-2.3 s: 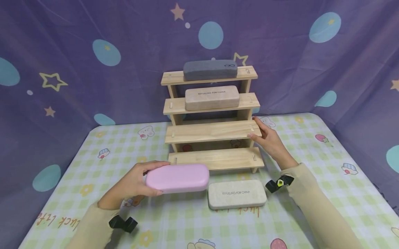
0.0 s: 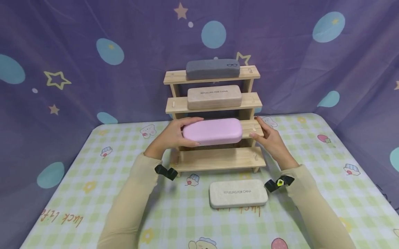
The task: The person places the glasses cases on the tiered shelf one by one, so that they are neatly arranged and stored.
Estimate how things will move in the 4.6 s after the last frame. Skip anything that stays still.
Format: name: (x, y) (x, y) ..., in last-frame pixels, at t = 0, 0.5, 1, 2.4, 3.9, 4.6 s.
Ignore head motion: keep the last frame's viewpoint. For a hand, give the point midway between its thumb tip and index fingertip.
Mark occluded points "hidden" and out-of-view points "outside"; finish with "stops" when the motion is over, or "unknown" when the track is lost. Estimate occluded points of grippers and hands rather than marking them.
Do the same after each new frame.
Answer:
left hand: (196, 131) (200, 127) (201, 127) (199, 126) (202, 154) (216, 179)

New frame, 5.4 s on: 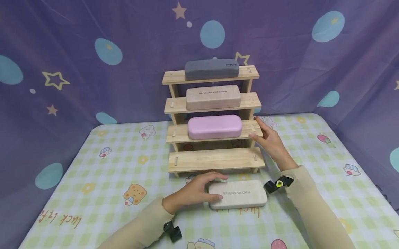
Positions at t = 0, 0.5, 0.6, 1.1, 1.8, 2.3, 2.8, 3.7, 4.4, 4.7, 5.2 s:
off-white glasses case: (238, 194) (237, 195) (237, 194) (238, 194) (236, 194) (235, 195) (231, 194) (222, 184) (219, 165) (219, 161) (217, 157)
left hand: (221, 188) (221, 194) (220, 194) (219, 195) (218, 195) (216, 196) (212, 194) (202, 184) (199, 166) (199, 162) (198, 159)

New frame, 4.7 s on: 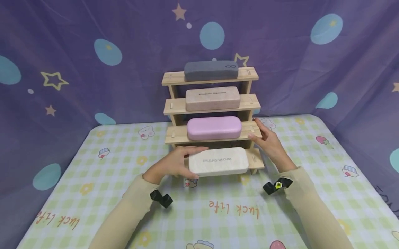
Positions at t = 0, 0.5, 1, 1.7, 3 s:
left hand: (198, 163) (198, 160) (197, 160) (198, 159) (185, 162)

